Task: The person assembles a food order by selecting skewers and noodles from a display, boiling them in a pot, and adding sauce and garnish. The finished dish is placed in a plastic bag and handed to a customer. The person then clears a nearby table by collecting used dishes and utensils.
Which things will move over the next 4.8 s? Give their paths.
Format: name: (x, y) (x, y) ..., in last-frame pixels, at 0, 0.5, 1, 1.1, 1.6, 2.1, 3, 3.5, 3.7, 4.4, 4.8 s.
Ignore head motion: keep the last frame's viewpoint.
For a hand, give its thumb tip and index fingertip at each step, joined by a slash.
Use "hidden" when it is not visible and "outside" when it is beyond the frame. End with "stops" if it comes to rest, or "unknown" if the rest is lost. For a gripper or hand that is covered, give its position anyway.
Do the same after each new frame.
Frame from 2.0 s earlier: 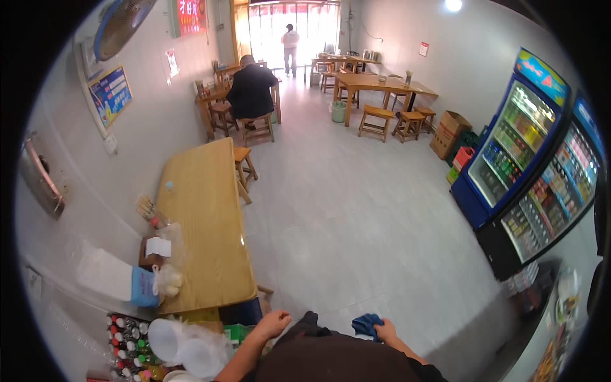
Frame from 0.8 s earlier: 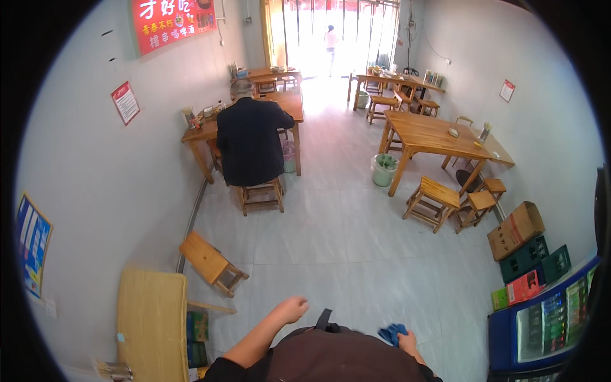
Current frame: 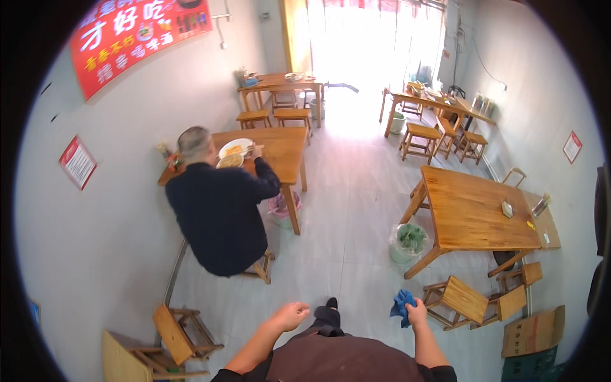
blue cloth: (402, 306) (400, 215) (392, 156) (386, 148) (367, 115) (353, 94) (322, 75) stops
red and clear chopstick wrappers: hidden hidden (312, 75) (312, 75) (312, 75) (312, 75) (311, 75) (313, 79) (308, 77) (302, 69) (295, 75)
left hand: (308, 311)/(306, 307) (359, 185)/(358, 186) (343, 140)/(341, 144) (341, 136)/(338, 139) (345, 96)/(344, 99) (321, 93)/(320, 96) (315, 78)/(309, 79) (306, 79)/(305, 80) (303, 80)/(299, 80) (294, 72)/(293, 73) (287, 79)/(285, 81)
right hand: (406, 304)/(410, 300) (413, 285)/(418, 288) (392, 149)/(394, 150) (387, 142)/(390, 144) (398, 149)/(402, 151) (352, 89)/(353, 90) (313, 76)/(315, 77) (314, 81)/(315, 82) (310, 78)/(311, 79) (304, 71)/(305, 72) (297, 76)/(297, 75)

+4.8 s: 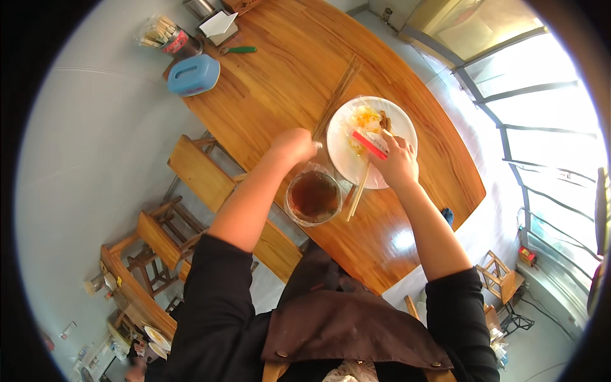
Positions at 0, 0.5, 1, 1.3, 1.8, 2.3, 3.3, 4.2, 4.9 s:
metal bowl: (314, 196) (314, 196) (314, 196) (314, 196) (314, 196) (314, 196) (385, 258) (412, 250) (411, 242)
clear plastic bowl liner: (314, 195) (314, 195) (314, 195) (314, 195) (314, 195) (314, 195) (384, 256) (408, 246) (404, 237)
bunch of bamboo skewers: (338, 95) (338, 95) (314, 102) (272, 141) (374, 131) (366, 135) stops
red and clear chopstick wrappers: (369, 145) (359, 150) (355, 146) (360, 146) stops
small white tissue: (318, 145) (335, 119) hidden hidden hidden hidden hidden hidden hidden
left hand: (317, 149)/(308, 147) (336, 117)/(330, 111) (297, 128)/(291, 128) (259, 173)/(254, 173) (336, 141)/(333, 138) (276, 173)/(277, 175) (364, 220)/(366, 223) (402, 217)/(408, 220) (400, 219)/(394, 223)
right hand: (373, 155)/(386, 134) (381, 160)/(390, 144) (371, 162)/(374, 149) (381, 159)/(387, 147) (404, 183)/(406, 175) (337, 226)/(336, 222) (399, 268)/(395, 269) (418, 260)/(413, 260) (417, 255)/(413, 254)

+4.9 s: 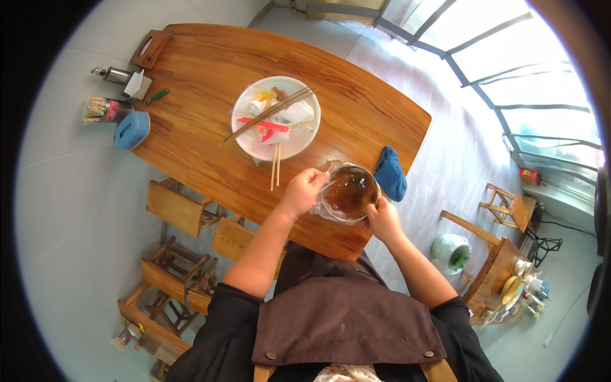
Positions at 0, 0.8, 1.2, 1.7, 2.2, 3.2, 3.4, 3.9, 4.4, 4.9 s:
white plate: (276, 118) (276, 118) (276, 118) (276, 118) (276, 118) (278, 119) (276, 119) (298, 120) (313, 113) (296, 119)
metal bowl: (350, 193) (335, 193) stops
clear plastic bowl liner: (345, 192) (334, 195) (334, 196) (337, 202) (339, 191) (278, 128) (280, 129) (308, 133) (321, 132) hidden
clear plastic plate liner: (276, 118) (276, 118) (276, 118) (276, 118) (276, 118) (284, 119) (283, 120) (310, 124) (321, 116) (313, 125)
bunch of bamboo skewers: (269, 114) (269, 114) (269, 114) (269, 114) (269, 114) (275, 106) (273, 105) (294, 111) (305, 102) (316, 104)
pair of wooden chopsticks: (276, 166) (276, 166) (276, 166) (276, 166) (276, 166) (289, 170) (295, 179) (332, 199) (333, 196) (317, 198)
red and clear chopstick wrappers: (265, 125) (265, 125) (265, 125) (265, 125) (265, 125) (248, 123) (247, 125) (267, 130) (283, 120) hidden
left hand: (326, 174)/(325, 181) (302, 201)/(299, 195) (316, 196)/(314, 192) (329, 213)/(319, 204) (323, 216)/(328, 207) (244, 91)/(256, 101) (232, 93)/(251, 99) (264, 117)/(276, 117) (259, 93)/(256, 95) (307, 113)/(312, 113)
right hand: (370, 205)/(368, 206) (364, 187)/(361, 176) (364, 194)/(363, 189) (353, 206)/(347, 210) (340, 186)/(338, 183) (315, 131)/(312, 133) (323, 133)/(320, 130) (360, 139)/(354, 132) (367, 142)/(362, 135) (353, 143)/(346, 138)

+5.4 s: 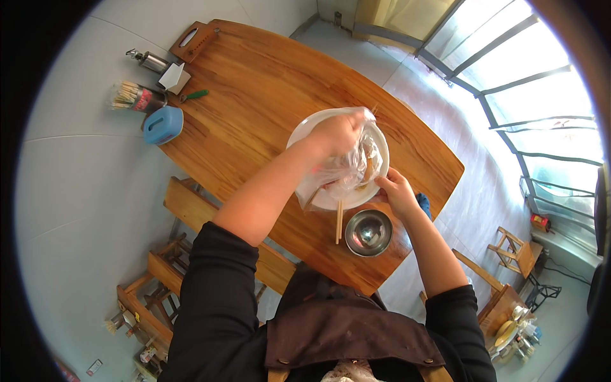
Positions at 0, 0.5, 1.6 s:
white plate: (338, 159) (324, 154) (324, 154)
bunch of bamboo skewers: (367, 150) (363, 150) (344, 137)
pair of wooden chopsticks: (339, 221) (347, 207) (341, 230)
left hand: (358, 128)/(361, 124) (319, 177)/(319, 157) (347, 190)/(347, 173)
right hand: (377, 176)/(371, 171) (378, 165)/(375, 174) (356, 173)/(351, 172)

